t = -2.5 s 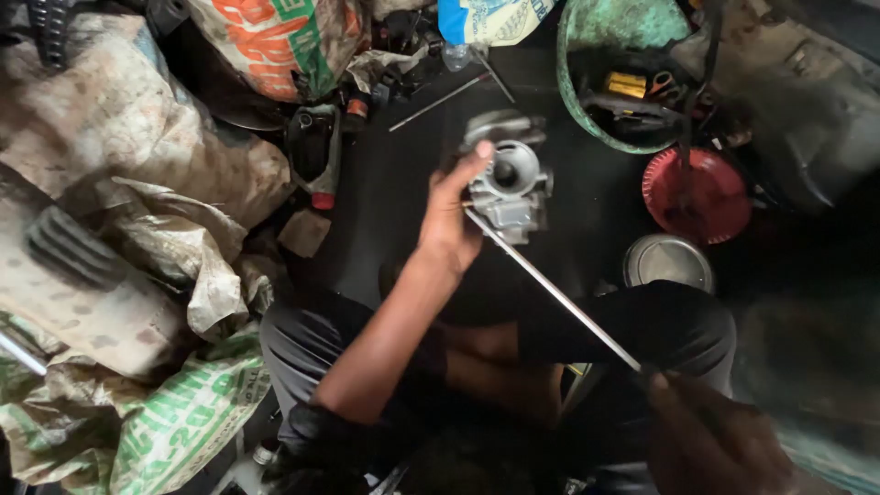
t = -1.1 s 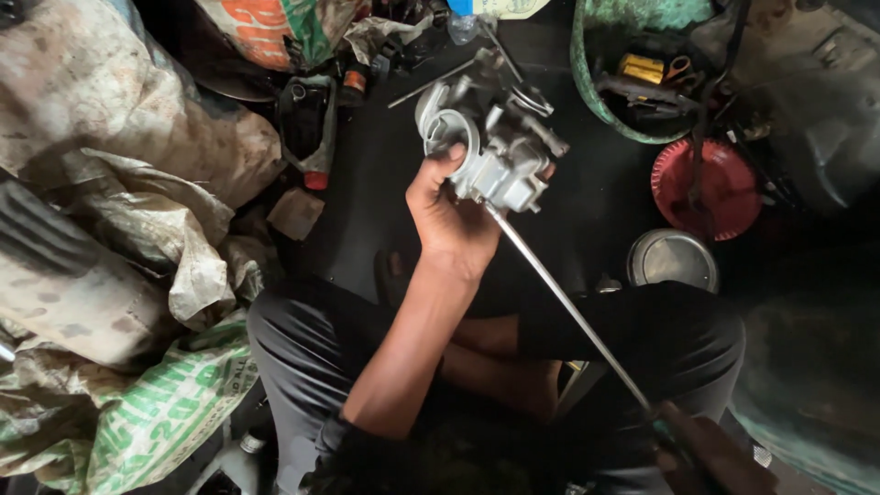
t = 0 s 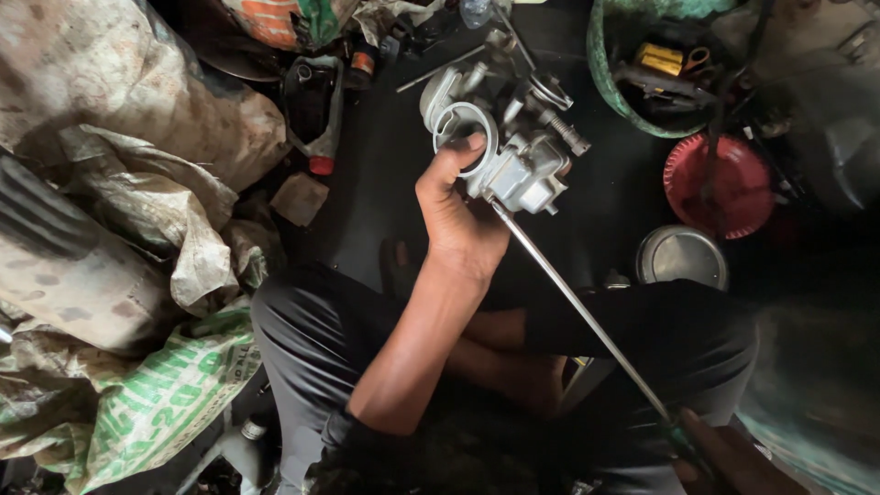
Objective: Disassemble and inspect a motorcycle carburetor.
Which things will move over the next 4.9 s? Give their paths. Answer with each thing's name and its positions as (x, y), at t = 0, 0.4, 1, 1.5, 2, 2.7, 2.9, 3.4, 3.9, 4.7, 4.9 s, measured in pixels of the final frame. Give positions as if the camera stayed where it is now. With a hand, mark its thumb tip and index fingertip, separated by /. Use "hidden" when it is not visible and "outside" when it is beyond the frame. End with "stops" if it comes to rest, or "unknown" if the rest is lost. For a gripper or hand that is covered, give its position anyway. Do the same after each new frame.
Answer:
silver metal carburetor: (500, 135) (497, 140) (501, 157) (508, 161) (511, 157) (523, 162) (523, 161) (515, 164) (502, 158) (481, 156) (492, 159)
long green-handled screwdriver: (610, 346) (613, 349) (603, 358) (587, 366) (606, 372) (588, 374) (597, 374) (606, 367) (593, 351) (533, 297) (522, 287)
left hand: (471, 144)/(485, 119) (470, 151)/(476, 135) (481, 171)/(478, 133) (481, 181)/(484, 147) (486, 175)/(487, 143) (496, 188)/(494, 144) (500, 181)/(499, 138) (495, 183)/(497, 153) (488, 172)/(480, 137) (466, 166)/(457, 140) (478, 167)/(473, 142)
right hand: (685, 408)/(688, 459) (694, 426)/(696, 461) (705, 467)/(670, 428) (666, 468)/(648, 437) (659, 487)/(672, 443) (652, 486)/(638, 453) (645, 489)/(651, 449) (655, 463)/(661, 432) (612, 417)/(614, 403) (527, 305)/(529, 302) (518, 299)/(516, 298)

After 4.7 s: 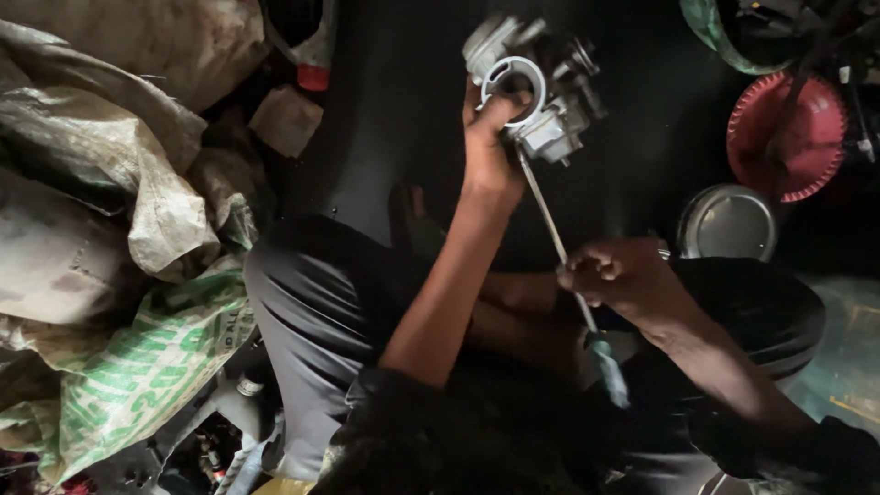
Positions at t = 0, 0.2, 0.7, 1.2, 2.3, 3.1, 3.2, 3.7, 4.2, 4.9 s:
silver metal carburetor: (533, 91) (549, 98) (550, 99) (549, 93) (575, 97) (572, 101) (575, 102) (570, 103) (583, 111) (589, 106)
long green-handled screwdriver: (571, 272) (559, 260) (642, 325) (612, 346) (611, 323) (603, 314) (607, 317) (615, 317) (597, 320) (647, 316)
left hand: (513, 103)/(503, 64) (530, 107)/(524, 70) (512, 109)/(526, 93) (473, 86)/(529, 66) (532, 105)/(559, 69) (530, 110)/(559, 78) (529, 111)/(555, 77) (536, 109)/(553, 87) (552, 118)/(566, 101) (567, 115)/(570, 92)
right hand: (563, 281)/(563, 277) (553, 273)/(548, 270) (652, 343)/(610, 334) (611, 468)/(631, 390) (641, 437)/(647, 384) (636, 419)/(645, 373) (632, 432)/(642, 380) (677, 436)/(673, 389) (656, 436)/(625, 382) (663, 426)/(684, 393)

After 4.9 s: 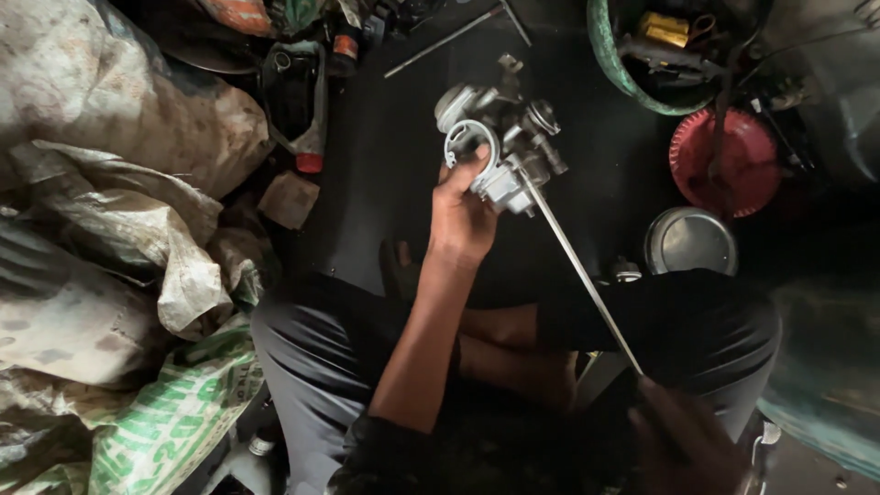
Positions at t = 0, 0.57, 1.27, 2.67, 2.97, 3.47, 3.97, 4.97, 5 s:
silver metal carburetor: (500, 144) (501, 147) (485, 154) (445, 114) (429, 99) (429, 102) (433, 137) (417, 116) (415, 118)
long green-handled screwdriver: (605, 313) (583, 320) (559, 315) (525, 252) (515, 239) (467, 256) (464, 296) (518, 293) (517, 304)
left hand: (482, 154)/(486, 137) (487, 162)/(481, 124) (478, 169)/(468, 133) (427, 112)/(448, 110) (400, 101)/(427, 94) (406, 113)/(425, 108) (424, 159)/(425, 143) (390, 136)/(416, 118) (390, 136)/(418, 117)
right hand: (638, 415)/(649, 379) (596, 392)/(608, 362) (549, 313)/(546, 316) (496, 210)/(510, 216) (480, 180)/(475, 195) (446, 194)/(449, 198) (435, 240)/(450, 242) (506, 302)/(500, 303) (503, 307)/(496, 307)

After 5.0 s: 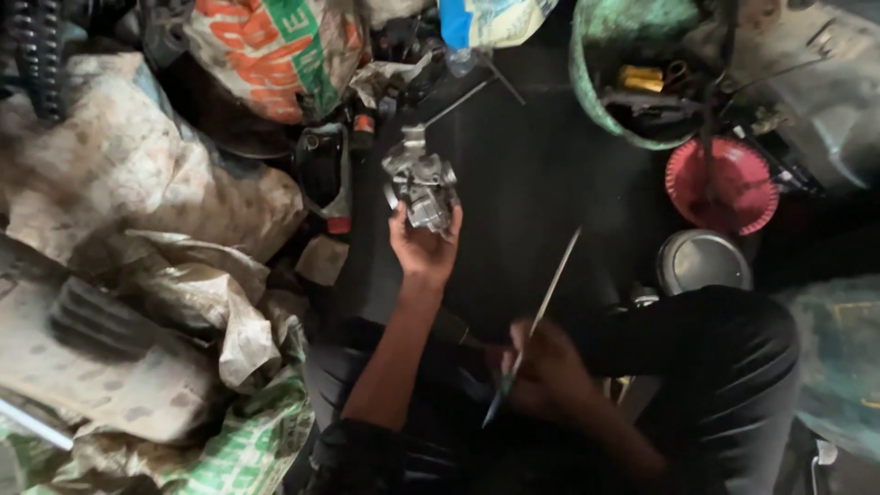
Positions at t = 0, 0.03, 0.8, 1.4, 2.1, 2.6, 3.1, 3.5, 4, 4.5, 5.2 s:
long green-handled screwdriver: (532, 330) (532, 341) (535, 344) (515, 310) (516, 304) (513, 303) (515, 305) (516, 308) stops
right hand: (522, 340)/(516, 341) (519, 345)/(514, 346) (527, 407)/(527, 373) (544, 391)/(536, 326) (548, 370)/(536, 315) (545, 374)/(532, 317) (545, 371)/(534, 316) (544, 372)/(536, 319) (546, 371)/(536, 322) (549, 371)/(543, 329) (550, 372)/(544, 334)

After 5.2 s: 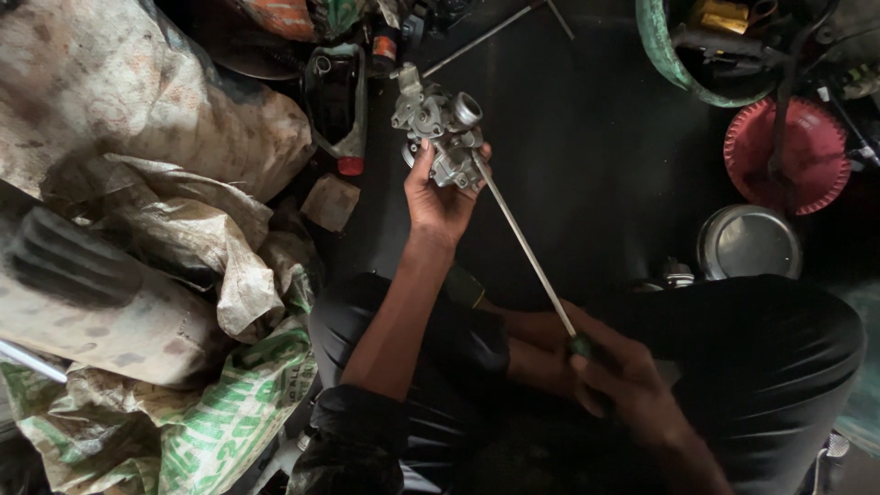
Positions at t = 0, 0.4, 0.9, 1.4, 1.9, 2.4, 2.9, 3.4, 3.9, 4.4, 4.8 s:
silver metal carburetor: (439, 133) (439, 134) (443, 134) (447, 133) (458, 138) (459, 139) (462, 141) (465, 144) (473, 147) (483, 150) (488, 143)
long green-handled screwdriver: (546, 282) (550, 288) (560, 287) (537, 290) (542, 298) (550, 300) (549, 306) (559, 314) (571, 320) (570, 320) (546, 348)
left hand: (423, 137)/(458, 129) (424, 142)/(455, 125) (432, 141)/(464, 131) (430, 140)/(458, 130) (449, 146)/(471, 136) (449, 147)/(470, 134) (456, 153)/(477, 142) (458, 153)/(482, 143) (467, 157)/(488, 154) (473, 156)/(497, 147) (484, 163)/(480, 126)
right hand: (573, 352)/(568, 309) (618, 356)/(586, 326) (586, 361)/(594, 325) (557, 315)/(536, 326) (540, 293)/(531, 314) (544, 271)/(532, 290) (539, 273)/(529, 285) (542, 275)/(538, 282) (534, 275)/(538, 278) (555, 281)/(534, 301) (540, 372)/(529, 363)

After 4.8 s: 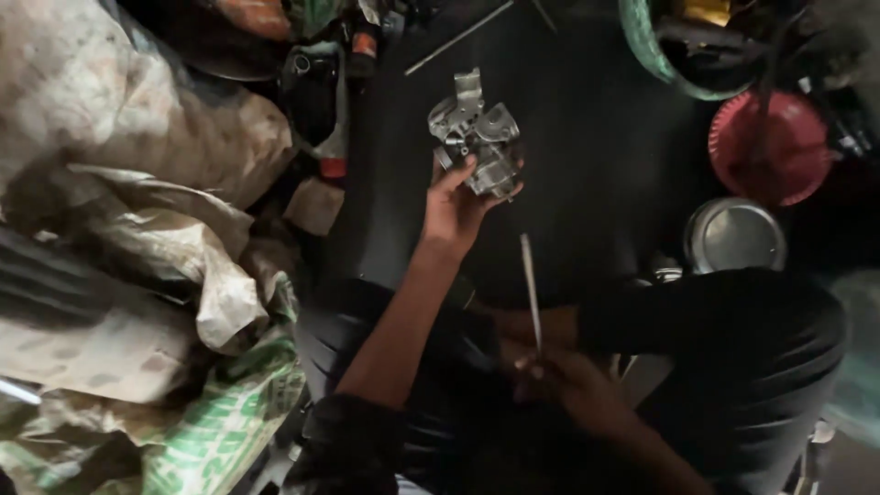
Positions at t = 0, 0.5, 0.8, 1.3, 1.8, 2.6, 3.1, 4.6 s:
long green-handled screwdriver: (539, 344) (531, 307) (531, 302) (535, 302) (544, 310) (535, 313) (537, 314) (533, 338)
left hand: (472, 160)/(467, 122) (479, 165)/(464, 135) (478, 166)/(464, 130) (477, 164)/(465, 130) (484, 168)/(463, 135) (488, 168)/(472, 141) (487, 170)/(468, 139) (460, 150)/(490, 138)
right hand: (534, 369)/(523, 360) (532, 322)/(515, 307) (533, 318)/(515, 304) (535, 317)/(516, 302) (533, 310)/(528, 318) (536, 321)/(523, 317) (529, 302)/(524, 307) (514, 303)/(511, 310)

